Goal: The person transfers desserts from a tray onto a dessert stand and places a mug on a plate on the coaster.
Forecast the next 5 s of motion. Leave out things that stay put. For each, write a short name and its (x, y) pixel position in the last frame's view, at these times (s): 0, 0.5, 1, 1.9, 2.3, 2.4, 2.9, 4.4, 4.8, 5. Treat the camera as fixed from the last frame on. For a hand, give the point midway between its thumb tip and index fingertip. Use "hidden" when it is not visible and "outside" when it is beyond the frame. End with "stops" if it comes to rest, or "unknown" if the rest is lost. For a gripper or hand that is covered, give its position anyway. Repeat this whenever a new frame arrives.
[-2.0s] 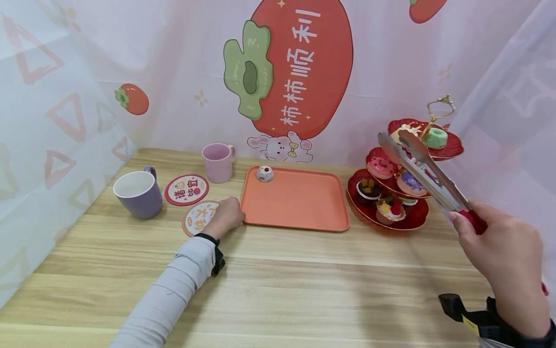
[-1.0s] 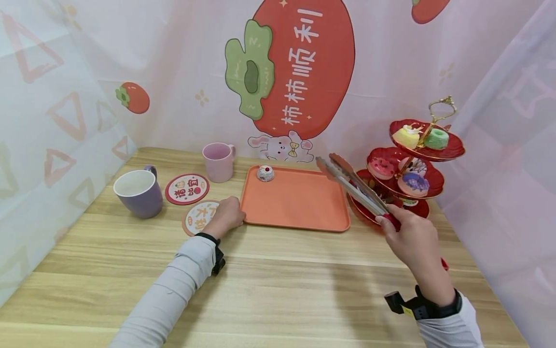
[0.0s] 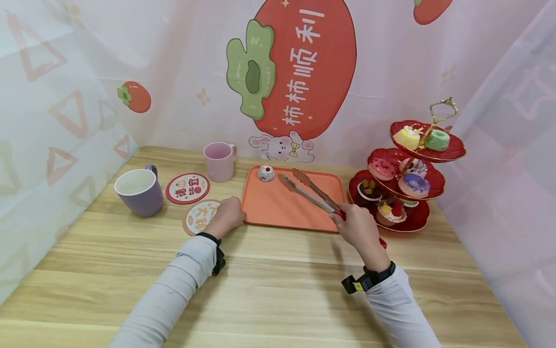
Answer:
metal tongs with red handles: (323, 200) (311, 199) (303, 194) (299, 193) (298, 192) (298, 192) (299, 192) (321, 208) (329, 213) (334, 216)
white cake with a cherry: (266, 173) (266, 173) (266, 173) (266, 173) (265, 173) (265, 172) (265, 173) (282, 183) (286, 186) (289, 189)
right hand: (329, 213) (316, 212) (308, 208) (302, 206) (301, 204) (301, 204) (301, 205) (325, 219) (334, 226) (339, 229)

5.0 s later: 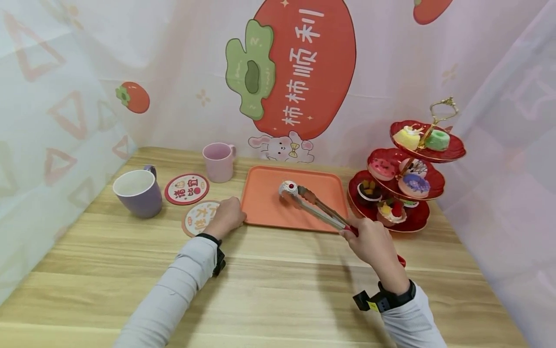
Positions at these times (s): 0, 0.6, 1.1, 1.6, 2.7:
metal tongs with red handles: (334, 217) (350, 216) (366, 213) (385, 210) (432, 200)
white cake with a cherry: (288, 189) (305, 184) (318, 178) (331, 170) (374, 149)
right hand: (339, 229) (361, 228) (380, 227) (400, 225) (453, 223)

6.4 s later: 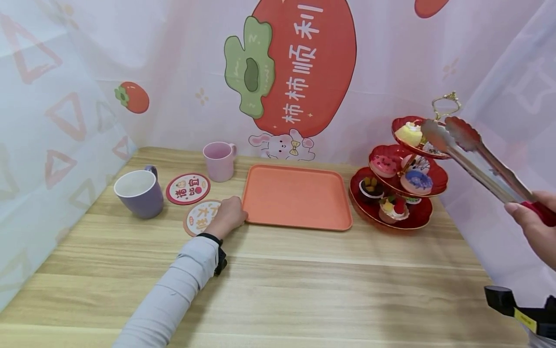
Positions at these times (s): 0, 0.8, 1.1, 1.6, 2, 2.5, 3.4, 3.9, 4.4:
metal tongs with red handles: (495, 177) (416, 187) (395, 194) (367, 201) (349, 206) (334, 204) (326, 203) stops
right hand: (521, 200) (432, 207) (409, 212) (378, 217) (359, 218) (342, 216) (332, 216) stops

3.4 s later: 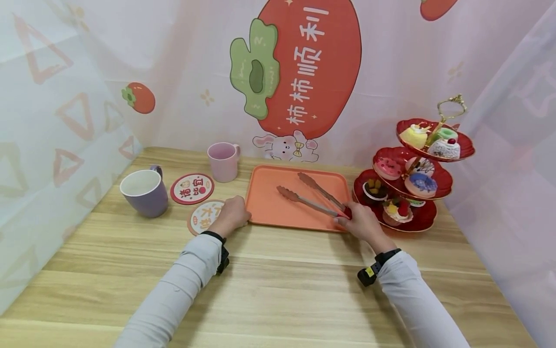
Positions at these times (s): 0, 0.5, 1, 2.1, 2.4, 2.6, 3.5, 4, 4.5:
left hand: (242, 216) (243, 217) (243, 218) (241, 218) (242, 218) (241, 218) (231, 231) (211, 221) (207, 218)
right hand: (335, 217) (332, 217) (332, 217) (333, 214) (329, 218) (325, 223) (313, 247) (312, 260) (311, 266)

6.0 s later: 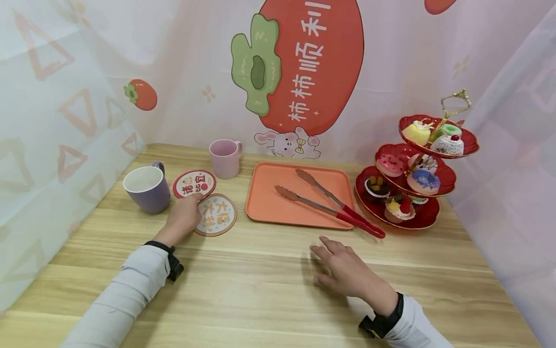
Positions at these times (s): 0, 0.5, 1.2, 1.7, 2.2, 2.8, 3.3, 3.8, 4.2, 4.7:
white coaster with orange rim and lettering: (214, 215) (213, 217) (218, 218) (249, 228) (277, 246) (293, 251) (293, 249) (320, 243) (358, 242) (403, 243)
left hand: (194, 204) (193, 207) (197, 205) (228, 214) (258, 233) (272, 239) (273, 240) (267, 244) (259, 242) (251, 246)

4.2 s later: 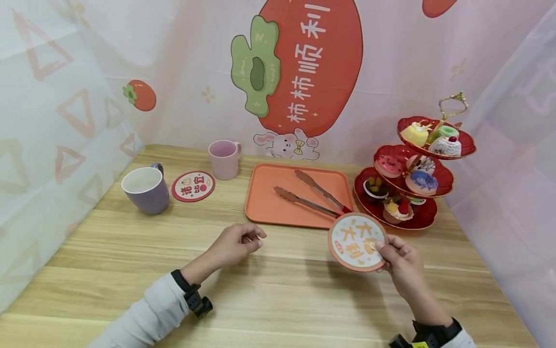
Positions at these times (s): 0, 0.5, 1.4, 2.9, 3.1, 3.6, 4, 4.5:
white coaster with orange rim and lettering: (359, 242) (403, 243) (448, 258) (444, 264) stops
left hand: (259, 243) (251, 246) (242, 255) (235, 253) (234, 251) (233, 245) (227, 234) (203, 211)
right hand: (374, 240) (420, 247) (464, 262) (472, 263) unknown

